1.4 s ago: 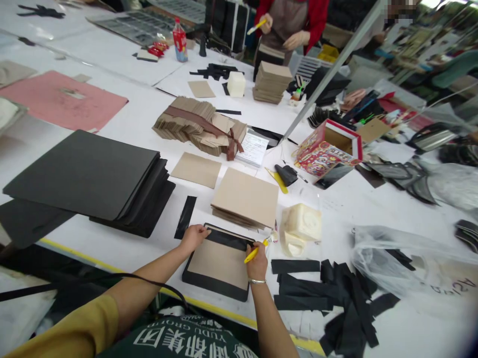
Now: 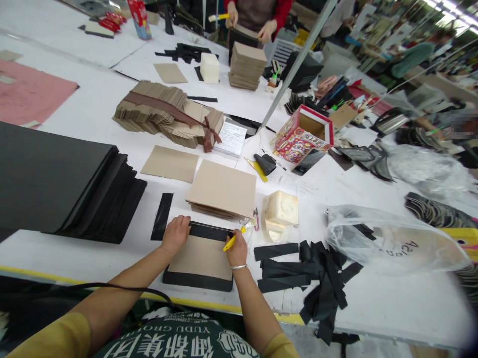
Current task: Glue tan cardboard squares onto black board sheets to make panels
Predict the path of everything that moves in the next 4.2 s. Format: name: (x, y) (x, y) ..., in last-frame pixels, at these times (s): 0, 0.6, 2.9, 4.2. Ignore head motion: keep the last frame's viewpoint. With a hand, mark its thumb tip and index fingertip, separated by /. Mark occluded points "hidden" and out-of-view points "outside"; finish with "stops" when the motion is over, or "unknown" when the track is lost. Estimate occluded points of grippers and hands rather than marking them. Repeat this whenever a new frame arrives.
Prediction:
yellow-handled glue brush: (234, 239) (249, 241) (222, 288) (294, 245)
black board sheet: (41, 177) (41, 177) (157, 251) (200, 258)
left hand: (189, 226)/(190, 222) (197, 240)/(209, 230) unknown
right hand: (230, 238)/(232, 232) (240, 238)/(245, 233) (208, 281)/(216, 274) (288, 241)/(284, 241)

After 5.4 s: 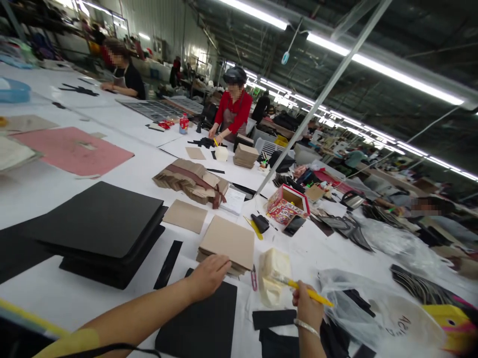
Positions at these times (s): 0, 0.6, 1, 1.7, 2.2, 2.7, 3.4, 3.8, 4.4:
yellow-handled glue brush: (302, 289) (222, 228) (249, 221) (266, 288) (274, 299) (258, 307) (243, 330) (239, 325) (239, 321)
tan cardboard square: (229, 241) (229, 241) (229, 241) (229, 241) (229, 238) (217, 264) (204, 310) (203, 306) (202, 305)
left hand: (223, 276)/(232, 265) (230, 274)/(236, 261) (231, 270)/(237, 260) (230, 261)/(232, 257) (220, 259)/(223, 259) (200, 281)/(201, 269) (180, 303)/(172, 316) (178, 299)/(171, 310) (180, 297)/(170, 310)
right hand: (297, 280)/(292, 287) (220, 226)/(219, 228) (247, 219)/(246, 224) (262, 286)/(258, 281) (268, 288)/(266, 283) (248, 299)/(253, 299) (235, 322)/(238, 325) (233, 317)/(236, 321) (234, 316)/(236, 317)

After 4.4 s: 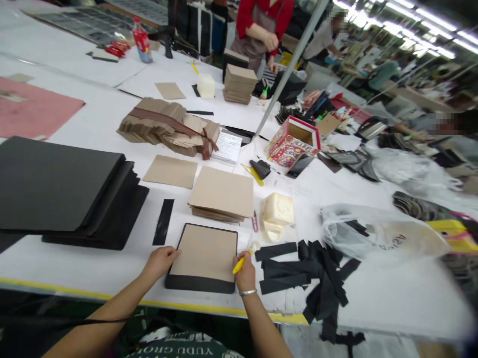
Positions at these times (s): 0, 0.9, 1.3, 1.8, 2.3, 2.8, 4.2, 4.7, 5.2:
yellow-handled glue brush: (243, 261) (239, 257) (235, 256) (234, 261) (205, 231) (273, 258) (273, 274) (302, 281) (312, 281)
black fabric strip: (276, 251) (276, 251) (276, 251) (276, 251) (276, 251) (276, 251) (233, 263) (251, 272) (262, 271)
left hand: (180, 250)/(173, 262) (180, 249)/(175, 257) (182, 249)/(186, 243) (204, 268)/(205, 249) (202, 268)/(208, 251) (201, 267)/(208, 253) (212, 270)/(210, 274) (238, 277)/(233, 273) (249, 269)/(241, 275)
right hand: (237, 258)/(239, 258) (236, 257)/(237, 253) (235, 262)/(231, 253) (228, 256)/(229, 247) (200, 227)/(198, 229) (267, 253)/(265, 248) (259, 267)/(266, 261) (289, 271)/(295, 271) (302, 271)/(306, 273)

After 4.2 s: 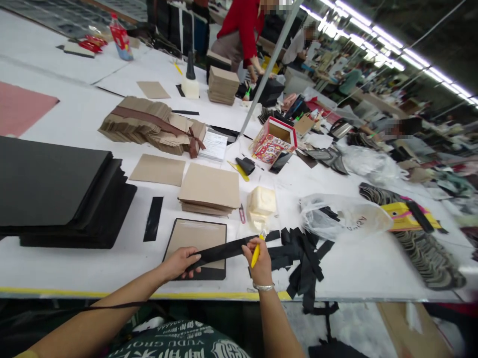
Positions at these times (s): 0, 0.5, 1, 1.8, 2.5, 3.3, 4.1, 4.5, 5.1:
yellow-handled glue brush: (257, 252) (282, 256) (291, 257) (253, 263) (266, 260) (238, 258) (225, 224) (204, 224) (215, 250)
black fabric strip: (223, 251) (241, 257) (252, 257) (239, 255) (251, 256) (228, 258) (202, 266) stops
left hand: (203, 255)/(201, 259) (227, 260)/(223, 258) (237, 253)/(230, 259) (240, 258)/(236, 258) (251, 255)/(246, 257) (229, 254)/(223, 255) (182, 257)/(187, 256) (183, 257)/(187, 257) (191, 252)/(193, 255)
right hand: (245, 247)/(251, 243) (271, 250)/(276, 249) (283, 250)/(286, 252) (247, 261)/(246, 252) (260, 259)/(258, 255) (235, 263)/(232, 251) (223, 221)/(219, 220) (202, 220)/(201, 223) (207, 251)/(209, 244)

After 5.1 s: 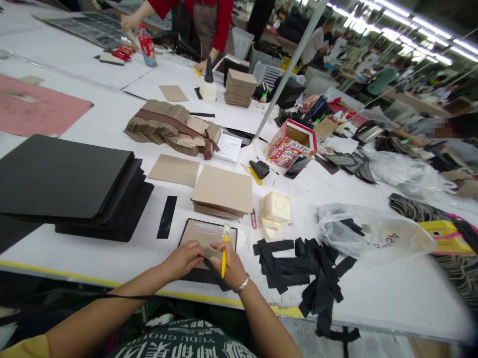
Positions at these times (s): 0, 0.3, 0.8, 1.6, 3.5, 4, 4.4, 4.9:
yellow-handled glue brush: (225, 257) (240, 251) (240, 235) (241, 230) (216, 240) (215, 254) (239, 259) (243, 258)
black fabric strip: (211, 268) (209, 245) (211, 229) (211, 226) (210, 230) (210, 230) hidden hidden
black board sheet: (56, 175) (56, 175) (56, 175) (56, 175) (65, 176) (138, 212) (206, 250) (206, 253)
left hand: (200, 256)/(202, 258) (190, 233)/(189, 236) (192, 222)/(190, 226) (191, 222)/(188, 220) outside (75, 224)/(76, 216) (178, 253)/(172, 260) (179, 256)/(176, 254)
right hand: (217, 257)/(219, 249) (229, 251)/(233, 248) (234, 232)/(238, 230) (234, 229)/(238, 226) (205, 244)/(208, 234) (200, 255)/(209, 244) (233, 257)/(234, 255) (235, 257)/(240, 251)

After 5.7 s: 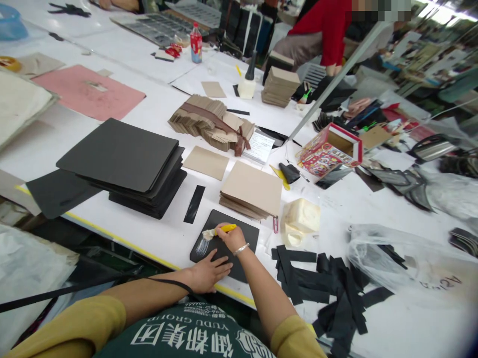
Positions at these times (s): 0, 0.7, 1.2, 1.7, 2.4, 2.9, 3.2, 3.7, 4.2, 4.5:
yellow-handled glue brush: (220, 231) (262, 249) (252, 253) (231, 223) (246, 176) (269, 166) (314, 183) (293, 247) (310, 232) (293, 233)
tan cardboard square: (252, 188) (252, 188) (252, 188) (252, 188) (252, 188) (252, 188) (252, 188) (252, 188) (258, 186) (250, 174)
left hand: (219, 291)/(233, 275) (219, 293)/(234, 275) (221, 294)/(235, 275) (220, 292)/(235, 273) (259, 224)/(268, 205) (259, 224)/(269, 205) (258, 220)/(269, 206) (257, 207)/(261, 201) (258, 203)/(258, 205) (243, 196)/(242, 191)
right hand: (220, 228)/(217, 231) (259, 247)/(256, 242) (247, 253)/(243, 251) (230, 222)/(227, 224) (243, 173)/(242, 176) (269, 163)/(267, 165) (311, 178)/(305, 181) (289, 244)/(281, 236) (308, 223)/(304, 219) (287, 224)/(287, 225)

